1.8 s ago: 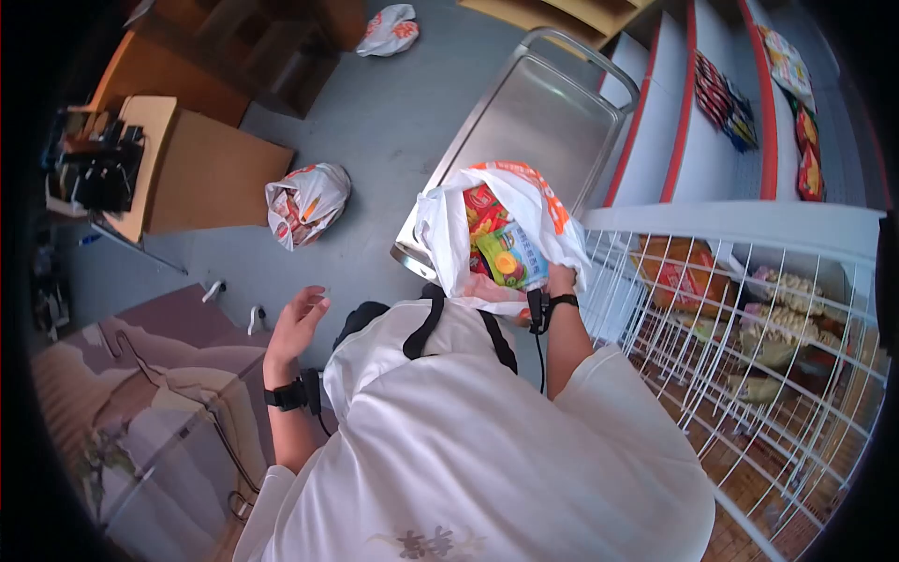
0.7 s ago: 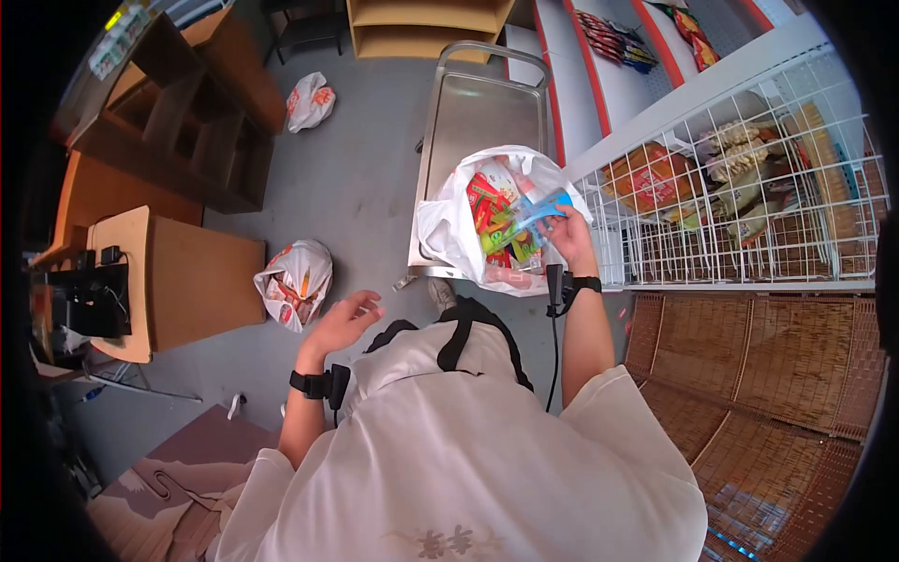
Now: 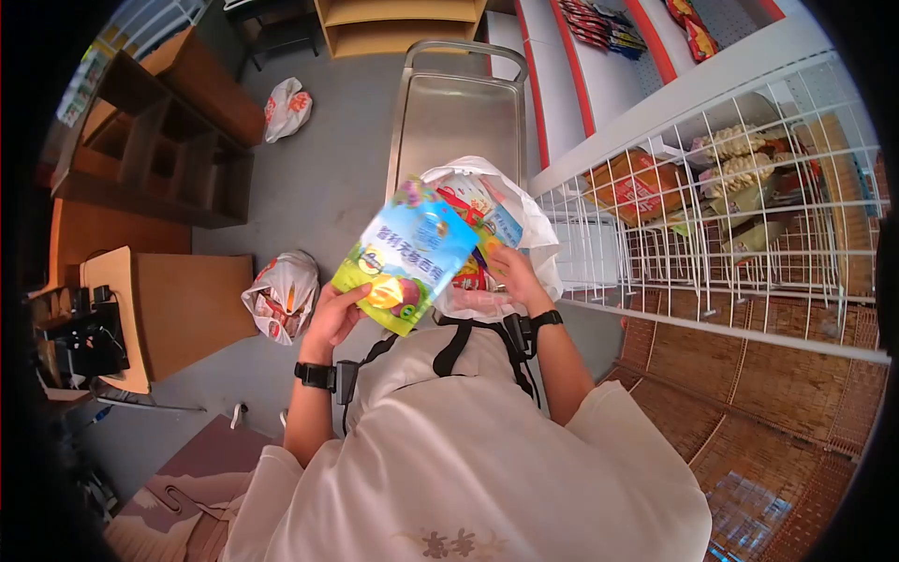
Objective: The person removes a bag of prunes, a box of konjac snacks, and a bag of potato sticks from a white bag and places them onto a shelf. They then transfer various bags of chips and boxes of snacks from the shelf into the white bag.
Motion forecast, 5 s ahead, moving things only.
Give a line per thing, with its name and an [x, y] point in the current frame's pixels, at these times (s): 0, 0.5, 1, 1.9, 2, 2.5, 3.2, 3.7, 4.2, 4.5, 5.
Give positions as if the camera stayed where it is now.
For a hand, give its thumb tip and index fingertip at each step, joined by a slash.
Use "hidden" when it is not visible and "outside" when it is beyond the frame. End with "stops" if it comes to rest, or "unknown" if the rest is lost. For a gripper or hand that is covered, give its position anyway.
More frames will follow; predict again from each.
blue and green prune bag: [405, 259] [324, 290] [330, 333] [660, 458] [670, 463] hidden hidden hidden hidden hidden hidden
blue and green prune bag: [497, 232] [495, 230] [368, 359] [620, 492] [636, 492] [696, 428] [724, 319] [722, 299] [728, 293] [724, 276] [707, 231]
left hand: [367, 286]/[375, 271] [272, 336]/[284, 304] [312, 371]/[328, 334] [620, 485]/[628, 469] [642, 484]/[645, 472] [711, 406]/[710, 400] [733, 298]/[730, 294] [726, 285]/[723, 280] [733, 280]/[729, 275] [731, 259]/[722, 256] [605, 404]/[594, 396]
right hand: [492, 251]/[486, 249] [495, 256]/[499, 253] [407, 403]/[403, 393] [650, 486]/[659, 472] [664, 483]/[669, 469] [713, 424]/[711, 418] [739, 303]/[736, 300] [738, 283]/[734, 280] [745, 279]/[739, 274] [739, 269]/[736, 264] [726, 222]/[731, 220]

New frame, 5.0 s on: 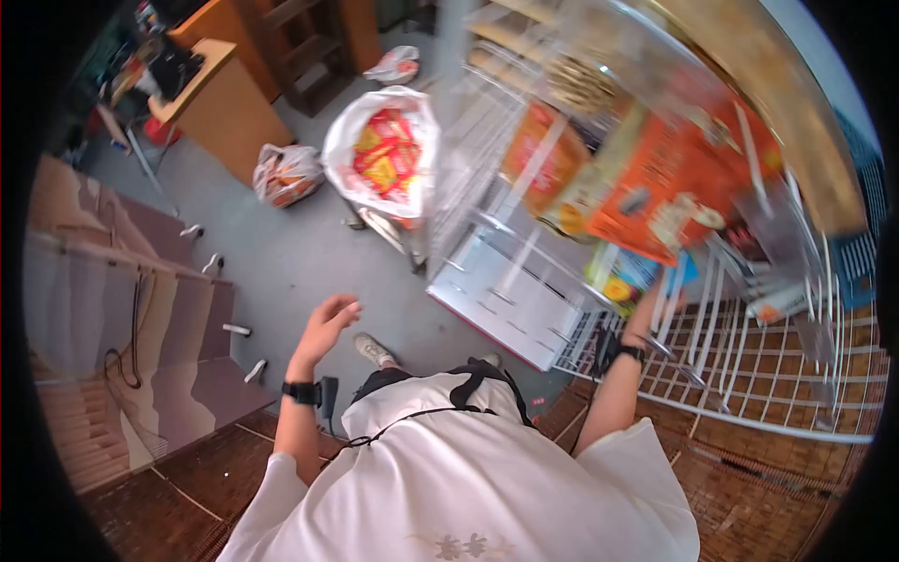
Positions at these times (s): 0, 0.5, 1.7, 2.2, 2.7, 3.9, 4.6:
green and white konjac snack packs: hidden hidden [415, 124] [370, 88] [227, 145] [385, 497] [563, 469]
left hand: [354, 306]/[358, 302] [201, 301]/[205, 300] [262, 136]/[265, 141] [271, 126]/[276, 128] [222, 146]/[260, 119] [383, 490]/[390, 480] [566, 466]/[567, 460]
right hand: [665, 275]/[677, 283] [372, 253]/[368, 256] [404, 125]/[421, 130] [367, 108]/[370, 105] [226, 149]/[236, 143] [418, 525]/[426, 520] [587, 488]/[596, 484]

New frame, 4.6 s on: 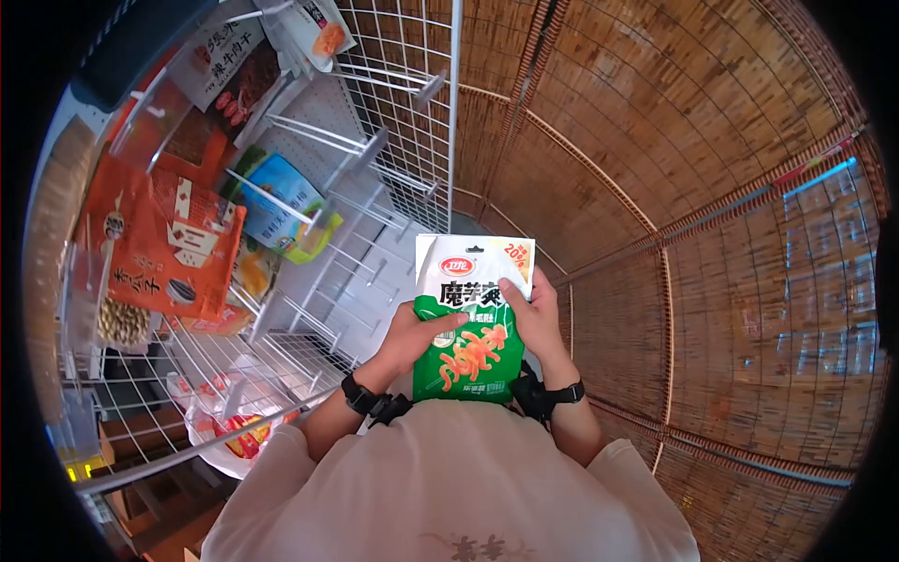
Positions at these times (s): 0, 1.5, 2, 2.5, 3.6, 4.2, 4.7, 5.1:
green and white konjac snack packs: [471, 318] [413, 201] [364, 176] [352, 158] [258, 113] hidden hidden hidden
left hand: [463, 319]/[464, 309] [410, 210]/[415, 212] [366, 196]/[366, 202] [351, 177]/[360, 179] [368, 297]/[363, 295] outside outside outside
right hand: [503, 282]/[504, 266] [419, 176]/[418, 168] [387, 155]/[380, 150] [377, 147]/[373, 145] [307, 130]/[300, 121] [397, 290]/[394, 287] [264, 449]/[259, 445] [222, 379]/[216, 370]

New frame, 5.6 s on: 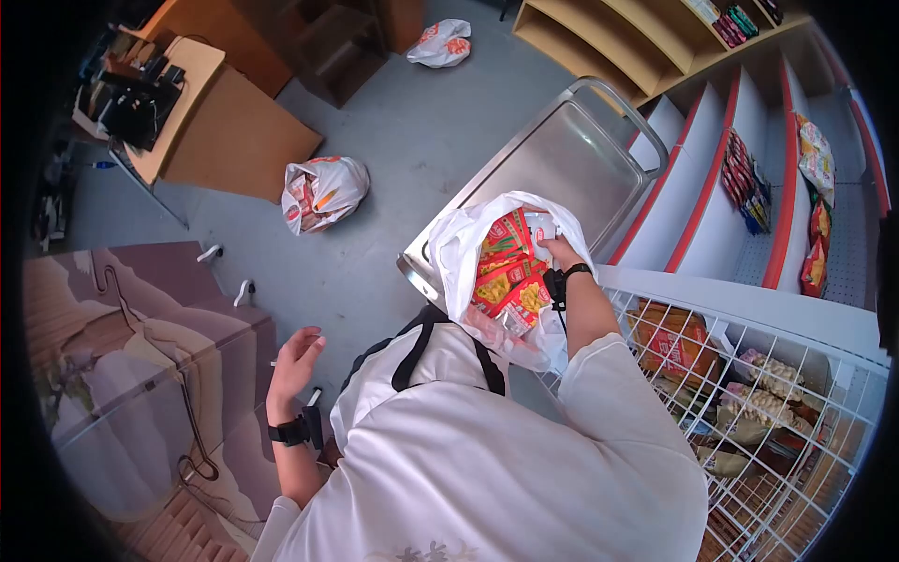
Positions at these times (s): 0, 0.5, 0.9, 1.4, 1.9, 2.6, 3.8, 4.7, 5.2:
red and white konjac snack pack: [541, 232] [536, 227] [505, 288] [421, 440] [490, 543] outside [666, 521] [683, 494] [687, 486]
left hand: [321, 342]/[320, 333] [328, 300]/[328, 292] [363, 270]/[367, 258] [410, 423]/[433, 407] [488, 530]/[491, 521] [553, 561]/[560, 554] [673, 505]/[665, 502] [681, 484]/[679, 478] [682, 466]/[669, 458]
right hand: [537, 239]/[540, 231] [527, 230]/[538, 231] [516, 318]/[520, 300] [458, 459]/[469, 454] [505, 549]/[512, 539] outside [684, 501]/[686, 495] [692, 478]/[691, 476] [702, 478]/[701, 474]

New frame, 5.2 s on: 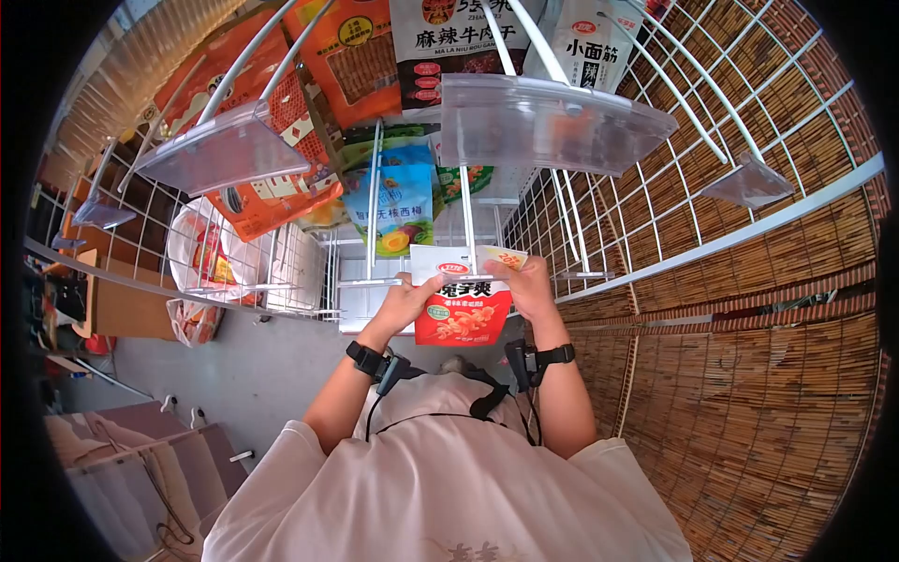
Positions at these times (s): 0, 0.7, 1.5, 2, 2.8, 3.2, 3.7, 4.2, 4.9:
red and white konjac snack pack: [465, 296] [466, 163] [468, 176] stops
red potato stick bags: [212, 259] [212, 259] [212, 259] [212, 259] [173, 243] [123, 318] [129, 388] [253, 502] [378, 510]
left hand: [437, 279]/[434, 289] [371, 326]/[368, 314] [173, 443]/[178, 440] [154, 423]/[159, 422] [130, 282]/[135, 280] [127, 312]/[134, 298] [128, 367]/[135, 371] [251, 471]/[262, 484] [385, 477]/[390, 481]
right hand: [488, 265]/[485, 263] [486, 166]/[489, 158] [369, 344]/[367, 340] [213, 274]/[214, 262] [183, 240]/[179, 231] [123, 299]/[121, 286] [131, 393]/[133, 371] [284, 512]/[290, 519] [421, 517]/[424, 522]

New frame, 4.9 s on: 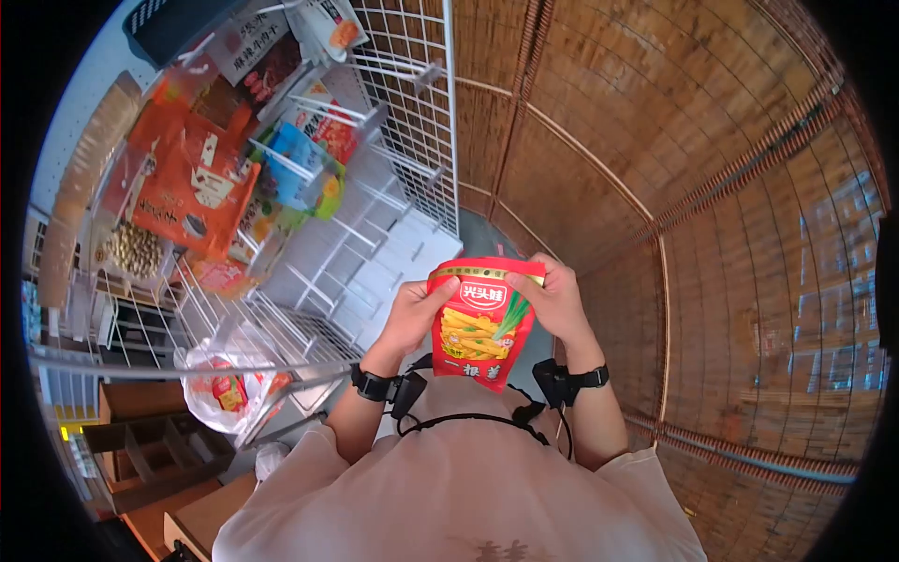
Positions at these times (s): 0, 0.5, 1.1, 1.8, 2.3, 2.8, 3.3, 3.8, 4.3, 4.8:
red potato stick bags: [482, 320] [415, 166] [404, 111] [405, 103] [406, 101] [401, 102] [368, 99] [351, 91] stops
left hand: [451, 281]/[464, 292] [402, 139]/[412, 147] [391, 101]/[394, 97] [394, 93]/[397, 89] [397, 90]/[399, 86] [392, 90]/[390, 93] [340, 91]/[334, 99] [389, 122]/[365, 128] [382, 484]/[378, 491] [438, 540]/[441, 542]
right hand: [509, 275]/[520, 284] [436, 138]/[433, 138] [420, 99]/[410, 100] [425, 95]/[416, 93] [427, 90]/[419, 89] [411, 88]/[409, 94] [491, 108]/[481, 115] [479, 147]/[469, 156] [365, 346]/[369, 351] [270, 434]/[271, 436]

